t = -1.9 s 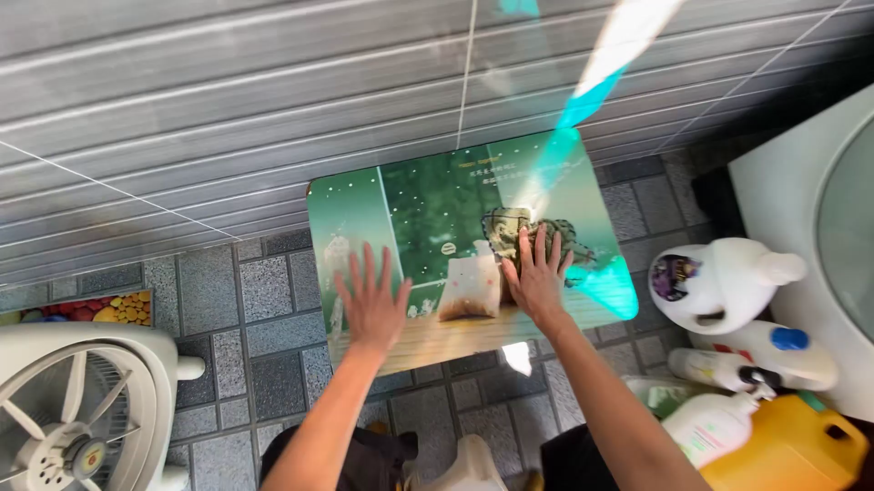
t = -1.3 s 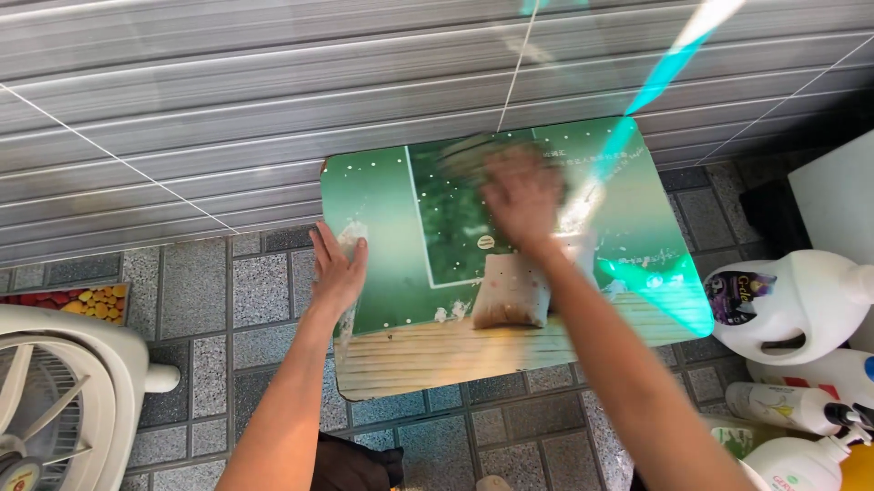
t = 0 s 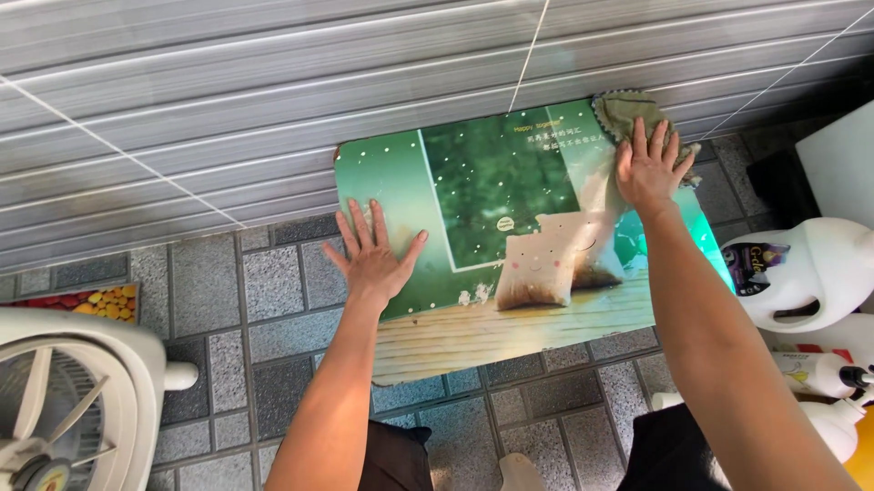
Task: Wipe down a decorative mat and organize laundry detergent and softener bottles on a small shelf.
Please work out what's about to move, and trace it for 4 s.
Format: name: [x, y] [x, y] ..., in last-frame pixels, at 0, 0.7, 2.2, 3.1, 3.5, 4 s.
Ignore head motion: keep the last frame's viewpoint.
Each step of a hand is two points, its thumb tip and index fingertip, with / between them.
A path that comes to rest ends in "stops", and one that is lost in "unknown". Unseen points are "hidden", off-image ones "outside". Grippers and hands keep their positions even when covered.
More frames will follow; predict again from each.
olive green cleaning cloth: [639, 128] [414, 255] [553, 157] [414, 313] [536, 304] [471, 367]
left hand: [427, 237]/[372, 203] [383, 220]/[345, 195] [398, 227]/[362, 201] [398, 225]/[359, 200] [403, 229]/[365, 199] [441, 253]/[408, 207]
right hand: [622, 146]/[640, 117] [367, 320]/[362, 286] [527, 175]/[538, 144] [382, 376]/[380, 331] [536, 331]/[548, 286] [495, 353]/[486, 334]

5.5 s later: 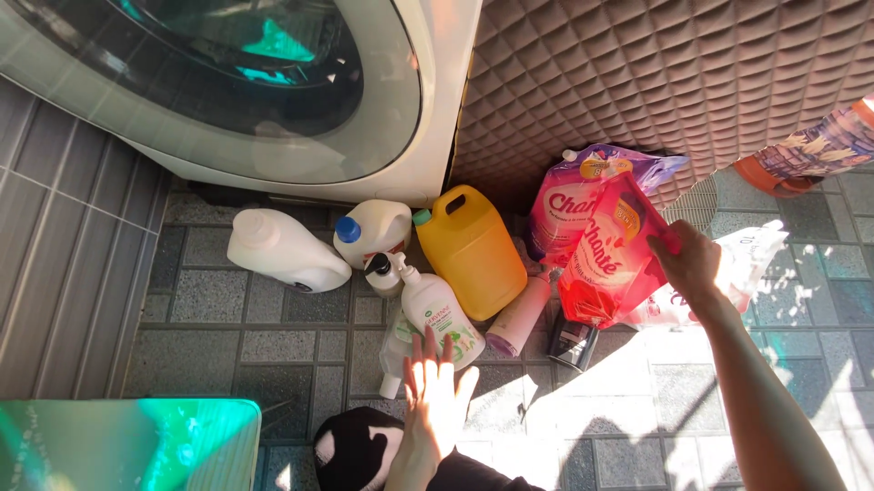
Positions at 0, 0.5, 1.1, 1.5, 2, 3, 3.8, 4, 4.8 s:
pink Chanté detergent pouch: [615, 252] [597, 253] [176, 432] outside outside outside stops
yellow jug with green cap: [471, 252] [471, 252] [471, 252] [471, 252] [471, 252] [471, 252] [452, 262] [470, 283] outside
left hand: [473, 374]/[441, 334] [458, 381]/[427, 342] outside/[174, 482] outside outside [212, 431]/[153, 425] [302, 367]/[263, 359] [303, 366]/[259, 356] [181, 466]/outside
right hand: [651, 237]/[667, 235] [643, 241]/[649, 234] outside outside outside [388, 296]/[383, 289] [447, 210]/[437, 196] [476, 241]/[463, 226] [191, 387]/[159, 387]

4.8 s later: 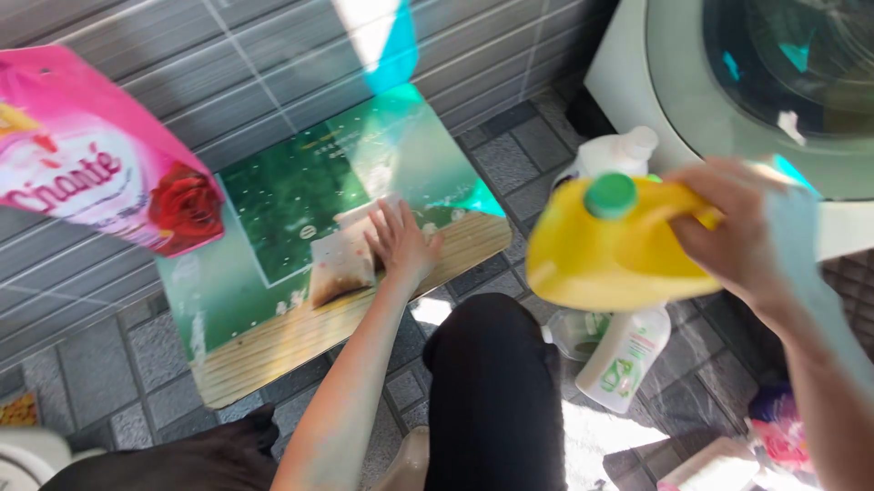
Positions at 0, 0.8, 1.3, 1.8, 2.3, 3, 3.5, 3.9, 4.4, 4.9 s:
yellow jug with green cap: [621, 245] [387, 117] [338, 75] [350, 60] stops
large white jug with dark purple label: [608, 157] [608, 157] [608, 157] [608, 157] [610, 202] [464, 133] [340, 59] [373, 28] [428, 114] [428, 114]
left hand: [445, 239]/[400, 199] [433, 286]/[371, 217] [430, 290]/[368, 219] [441, 301]/[373, 224] [459, 312]/[388, 233] [420, 158]/[357, 108] [326, 107]/[308, 137] [339, 113]/[306, 142] [538, 398]/[524, 421] [621, 425]/[606, 434]
right hand: [676, 210]/[668, 189] [400, 194]/[469, 124] [371, 154]/[405, 81] [581, 205]/[611, 195] [612, 224]/[642, 222] [542, 137]/[535, 105] [424, 109]/[443, 37] [489, 386]/[497, 371] outside outside

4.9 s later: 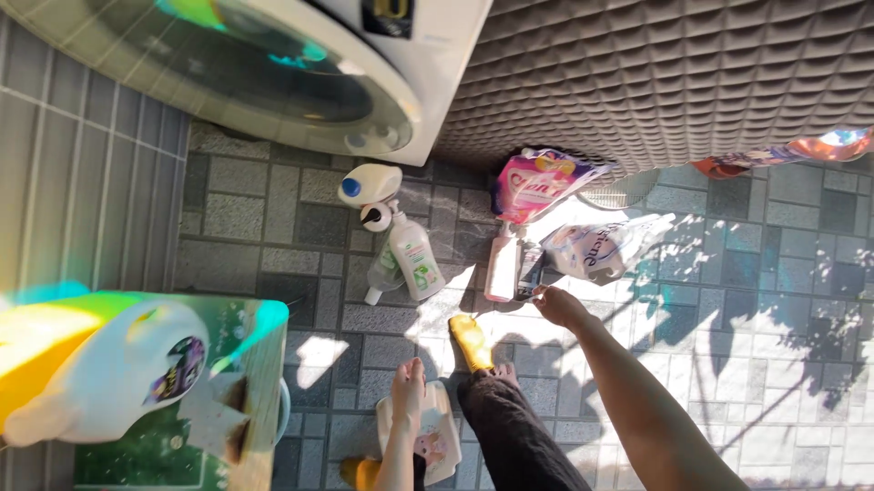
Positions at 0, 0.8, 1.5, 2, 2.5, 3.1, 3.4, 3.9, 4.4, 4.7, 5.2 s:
pink Chanté detergent pouch: outside outside outside outside outside outside [167, 448] [159, 465] outside outside outside
white Hygiene softener pouch: [601, 248] [599, 262] [560, 337] [451, 441] outside outside outside [125, 463] [112, 471] [95, 459] [95, 459]
left hand: [419, 359]/[422, 361] [471, 301]/[471, 305] [452, 371]/[451, 373] [408, 471]/[417, 463] outside outside outside outside outside outside outside
right hand: [531, 301]/[532, 294] [609, 279]/[609, 282] [608, 353]/[604, 362] outside/[503, 467] outside outside outside outside outside outside [390, 388]/[387, 368]

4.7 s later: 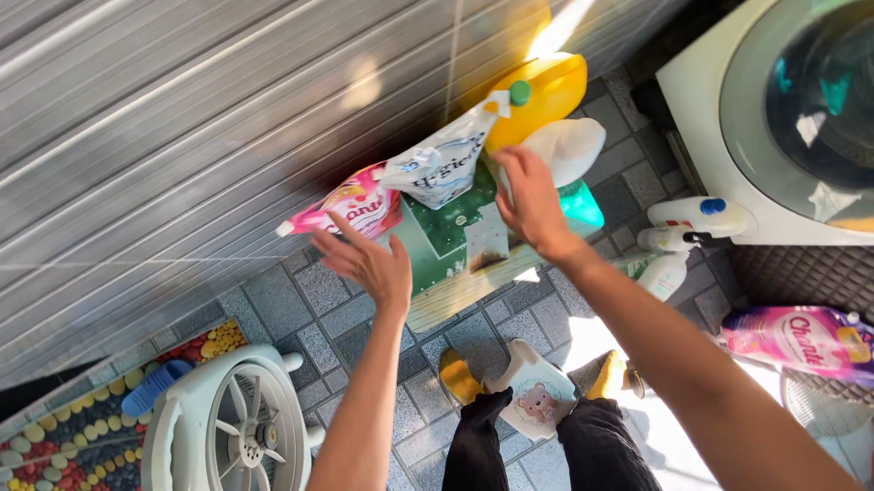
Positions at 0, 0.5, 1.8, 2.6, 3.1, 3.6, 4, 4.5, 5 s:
pink and purple Chanté pouch: [799, 341] [799, 341] [803, 311] [795, 313] [840, 360] [757, 323] [523, 272] [424, 269] [413, 271]
left hand: [395, 239]/[332, 213] [549, 292]/[513, 260] [719, 348]/[691, 330] [720, 339]/[705, 328] [727, 355]/[702, 347] [634, 327]/[623, 323] [499, 297]/[501, 283] [425, 285]/[432, 279] [420, 288]/[426, 286]
right hand: [503, 191]/[495, 156] [618, 297]/[624, 285] [794, 334]/[825, 325] [806, 340]/[801, 343] outside [840, 359]/[838, 350] [608, 289]/[587, 278] [461, 268]/[451, 259] [466, 265]/[445, 235]

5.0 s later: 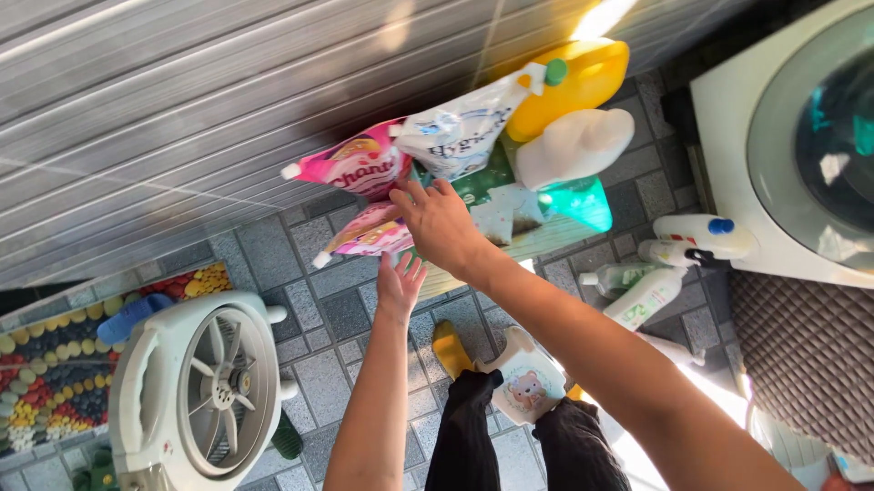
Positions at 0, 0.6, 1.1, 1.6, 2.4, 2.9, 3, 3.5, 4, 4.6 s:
white bottle with blue cap: [703, 235] [703, 235] [703, 235] [703, 235] [769, 292] [733, 289] [704, 263] [579, 202] [548, 202] [466, 162]
left hand: [384, 252]/[393, 251] [488, 260]/[492, 264] [603, 294]/[599, 297] [617, 310]/[615, 312] [619, 309]/[619, 312] [622, 279]/[605, 277] [611, 262]/[590, 258] [555, 217]/[539, 215] [555, 226]/[537, 222] [574, 280]/[564, 284]
right hand: [418, 227]/[397, 193] [573, 270]/[579, 250] [648, 295]/[653, 283] [677, 247]/[695, 226] [738, 308]/[753, 313] [738, 308]/[738, 279] [722, 283]/[714, 248] [633, 203]/[617, 173] [631, 215]/[632, 169] [592, 361]/[589, 353]

